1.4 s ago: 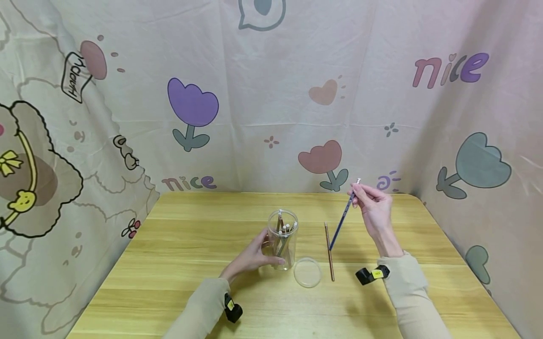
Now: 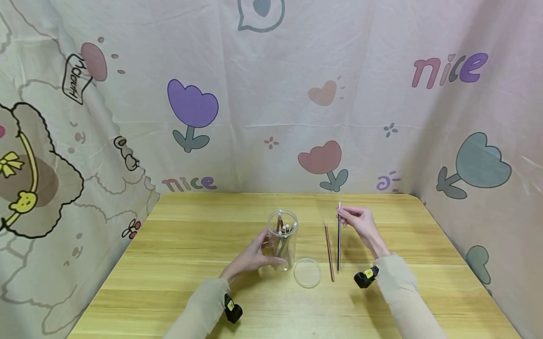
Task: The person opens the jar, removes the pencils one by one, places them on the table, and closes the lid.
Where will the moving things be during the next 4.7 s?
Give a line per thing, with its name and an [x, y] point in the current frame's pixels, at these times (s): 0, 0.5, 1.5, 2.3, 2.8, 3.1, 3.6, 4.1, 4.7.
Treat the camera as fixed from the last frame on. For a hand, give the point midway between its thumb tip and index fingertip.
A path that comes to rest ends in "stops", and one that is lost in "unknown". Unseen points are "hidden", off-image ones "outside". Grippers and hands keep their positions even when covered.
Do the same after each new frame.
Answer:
dark blue pencil: [339, 236] [337, 241] [335, 248] [333, 249] stops
right hand: [333, 211] [332, 215] [328, 224] [326, 227] stops

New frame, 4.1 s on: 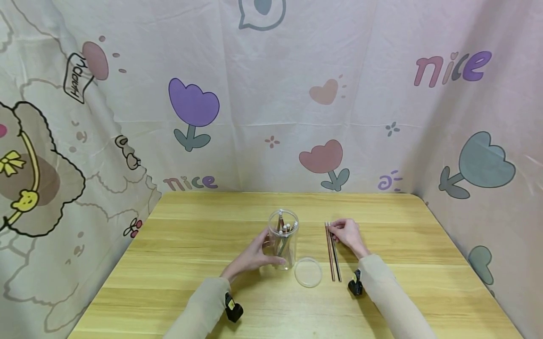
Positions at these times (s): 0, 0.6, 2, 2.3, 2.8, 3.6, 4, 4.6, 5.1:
right hand: [326, 230] [325, 229] [323, 220] [316, 213] [297, 219] [290, 226] [289, 226] [287, 224] [290, 215]

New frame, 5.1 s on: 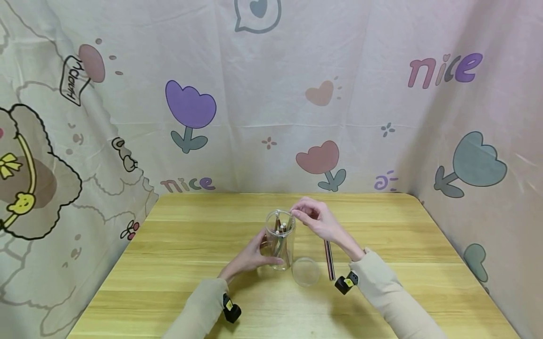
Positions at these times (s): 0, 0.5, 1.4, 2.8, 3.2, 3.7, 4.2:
yellow pencil: [285, 235] [290, 230] [303, 213] [336, 203] [340, 211] [340, 221] [345, 231]
right hand: [287, 215] [297, 203] [316, 192] [360, 180] [355, 181] [344, 190] [340, 198]

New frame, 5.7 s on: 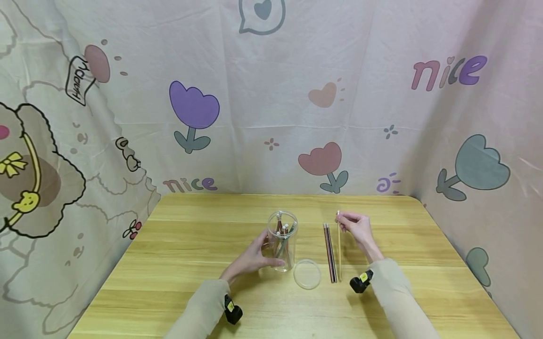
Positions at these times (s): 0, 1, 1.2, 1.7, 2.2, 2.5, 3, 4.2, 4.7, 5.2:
right hand: [334, 218] [331, 222] [330, 224] [329, 226] [328, 228] [327, 229] [327, 229] [327, 229] [327, 229] [328, 224]

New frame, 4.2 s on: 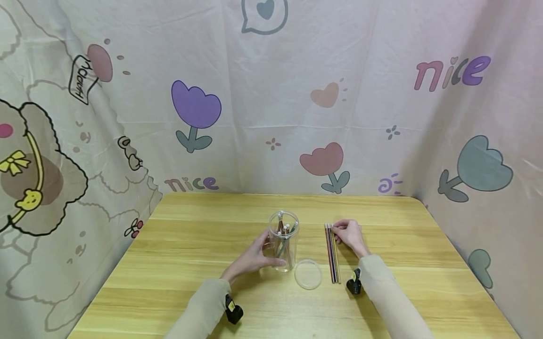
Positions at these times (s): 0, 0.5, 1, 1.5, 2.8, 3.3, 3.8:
right hand: [329, 230] [329, 229] [329, 224] [325, 216] [290, 221] [285, 225] [283, 228]

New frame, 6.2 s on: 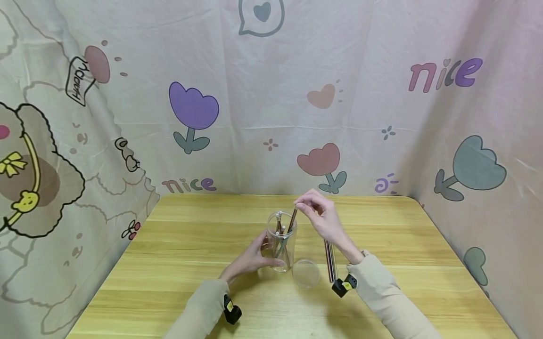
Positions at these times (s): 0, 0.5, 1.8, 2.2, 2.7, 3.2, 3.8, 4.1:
pink pencil: [289, 231] [291, 223] [327, 195] [328, 189] [332, 187] [339, 188] [351, 217] [349, 221]
right hand: [292, 206] [305, 197] [358, 176] [366, 173] [364, 174] [368, 179] [364, 188] [356, 192]

